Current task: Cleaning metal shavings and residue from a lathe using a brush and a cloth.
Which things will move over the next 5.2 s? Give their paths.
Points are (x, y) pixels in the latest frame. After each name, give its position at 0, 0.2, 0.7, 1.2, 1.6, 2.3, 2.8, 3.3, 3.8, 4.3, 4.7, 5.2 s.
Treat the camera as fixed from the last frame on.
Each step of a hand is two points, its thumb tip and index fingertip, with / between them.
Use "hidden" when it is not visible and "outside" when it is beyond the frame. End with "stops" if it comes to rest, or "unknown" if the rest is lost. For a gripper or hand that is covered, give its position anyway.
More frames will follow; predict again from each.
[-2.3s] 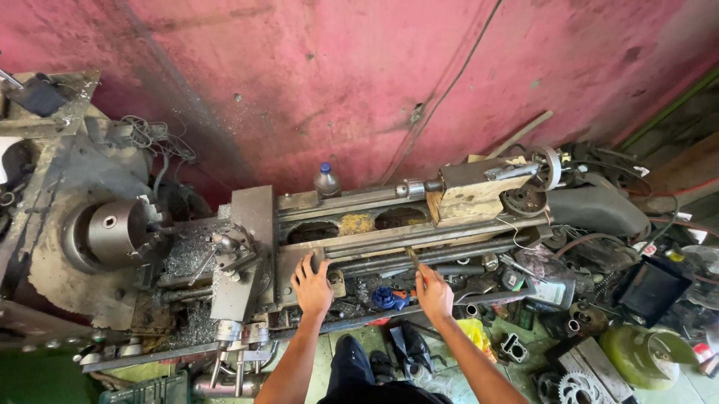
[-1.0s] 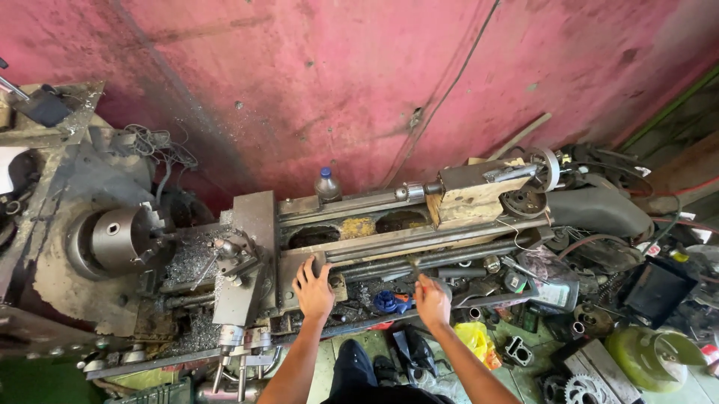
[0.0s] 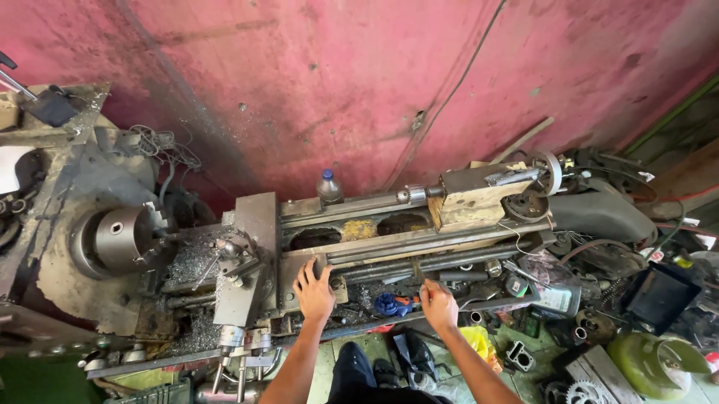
small paintbrush with red handle: (421, 278) (408, 275) (432, 266) (412, 270) (426, 266) (425, 290) (425, 266) (425, 286) (435, 270) (437, 277) (440, 272) (455, 267)
right hand: (422, 287)/(424, 281) (412, 286)/(411, 278) (432, 277)/(433, 269) (413, 283)/(414, 274) (427, 279)/(428, 271) (427, 298)/(426, 291) (427, 277)/(427, 269) (427, 296)/(426, 288) (437, 286)/(437, 275) (439, 285)/(439, 277) (442, 284)/(442, 275) (454, 282)/(457, 273)

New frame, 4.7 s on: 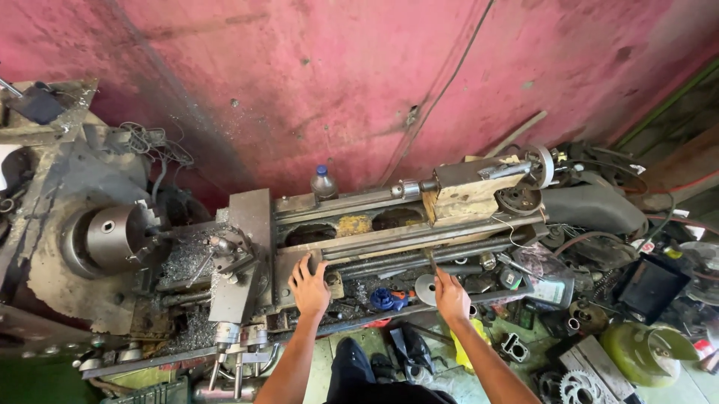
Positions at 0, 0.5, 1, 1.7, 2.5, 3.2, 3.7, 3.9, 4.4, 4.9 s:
small paintbrush with red handle: (434, 266) (449, 261) (423, 272) (425, 260) (432, 212) (430, 219) (431, 217) (432, 223) (435, 217) (429, 225)
right hand: (436, 278)/(436, 269) (448, 276)/(451, 267) (426, 280)/(425, 272) (430, 268)/(432, 263) (431, 222)/(433, 219) (430, 225)/(434, 227) (433, 222)/(435, 220) (434, 226)/(438, 227) (433, 227)/(434, 220) (431, 237)/(432, 231)

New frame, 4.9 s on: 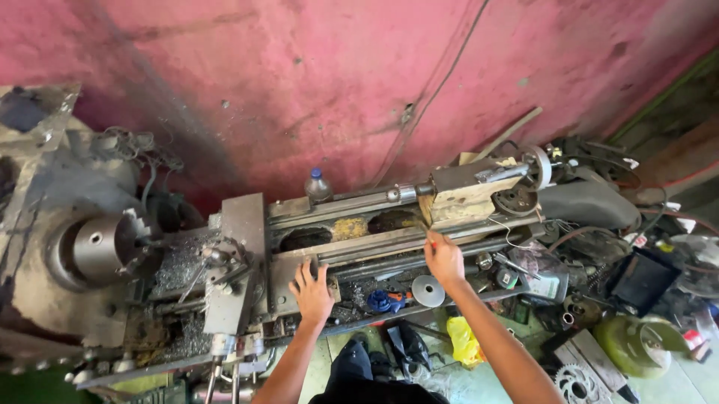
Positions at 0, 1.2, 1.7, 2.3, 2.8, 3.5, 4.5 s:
small paintbrush with red handle: (425, 229) (424, 224) (421, 231) (417, 223) (410, 219) stops
left hand: (327, 290)/(326, 268) (363, 255)/(365, 244) stops
right hand: (426, 242)/(428, 235) (419, 236)/(423, 229) (417, 243)/(422, 234) (413, 237)/(419, 227) (408, 230)/(412, 222) (409, 236)/(415, 226) (406, 234)/(410, 224)

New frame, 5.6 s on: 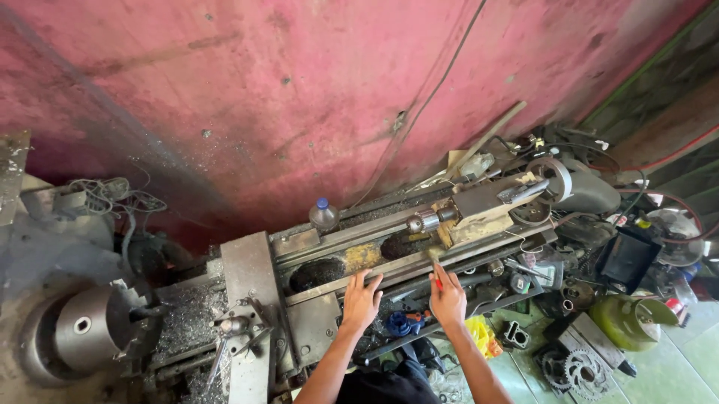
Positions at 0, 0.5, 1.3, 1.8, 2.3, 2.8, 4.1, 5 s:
small paintbrush with red handle: (435, 264) (391, 273) (367, 264) (363, 268) (354, 276) (360, 273) (321, 316) (303, 387)
left hand: (381, 292)/(381, 276) (336, 298)/(336, 280) (324, 305)/(315, 295) (325, 304)/(317, 297) (324, 308)/(316, 295) (321, 320)/(314, 307) (320, 378)/(327, 363) outside/(285, 403)
right hand: (430, 276)/(433, 266) (399, 272)/(397, 268) (373, 268)/(371, 259) (368, 271)/(368, 262) (360, 275)/(358, 269) (365, 271)/(364, 268) (325, 313)/(323, 305) (311, 387)/(305, 377)

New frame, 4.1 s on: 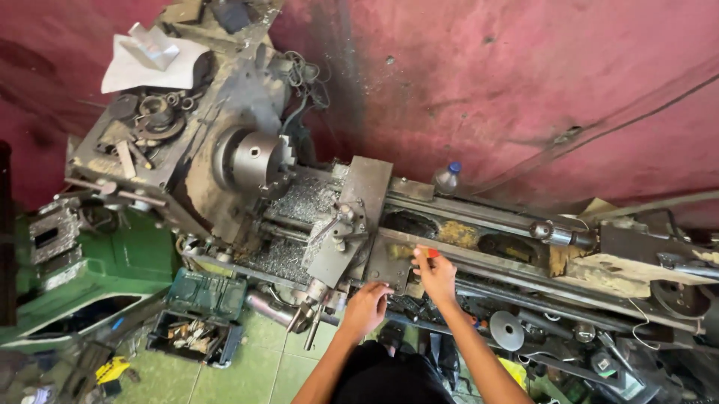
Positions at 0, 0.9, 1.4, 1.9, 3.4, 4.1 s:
small paintbrush with red handle: (410, 252) (369, 294) (375, 307) (362, 314) (361, 318) (357, 316)
left hand: (380, 300)/(391, 293) (350, 300)/(354, 293) (338, 293)/(307, 267) stops
right hand: (416, 252)/(415, 246) (375, 298)/(375, 288) (378, 316)/(377, 305) (366, 323)/(363, 313) (364, 337)/(357, 323) (370, 336)/(357, 325)

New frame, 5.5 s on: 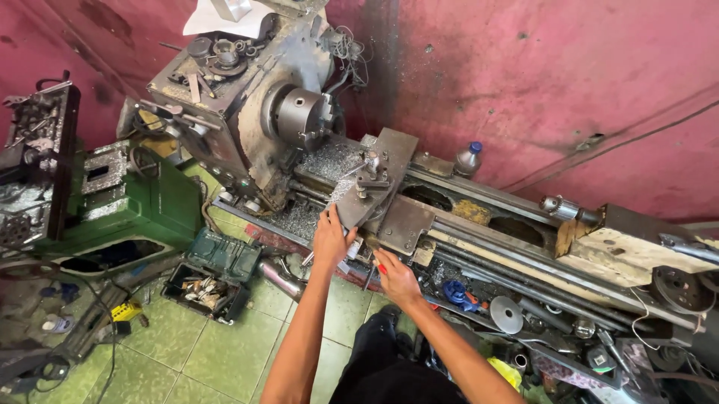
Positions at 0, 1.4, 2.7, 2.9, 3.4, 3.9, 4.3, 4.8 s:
small paintbrush with red handle: (374, 251) (368, 252) (358, 254) (365, 248) (364, 251) (360, 253) (365, 255) (367, 252)
right hand: (374, 264)/(373, 254) (372, 270)/(365, 257) (363, 267)/(353, 254) (369, 265)/(360, 250) (367, 265)/(359, 251) (367, 267)/(356, 253) (373, 276)/(361, 258) (371, 268)/(362, 252)

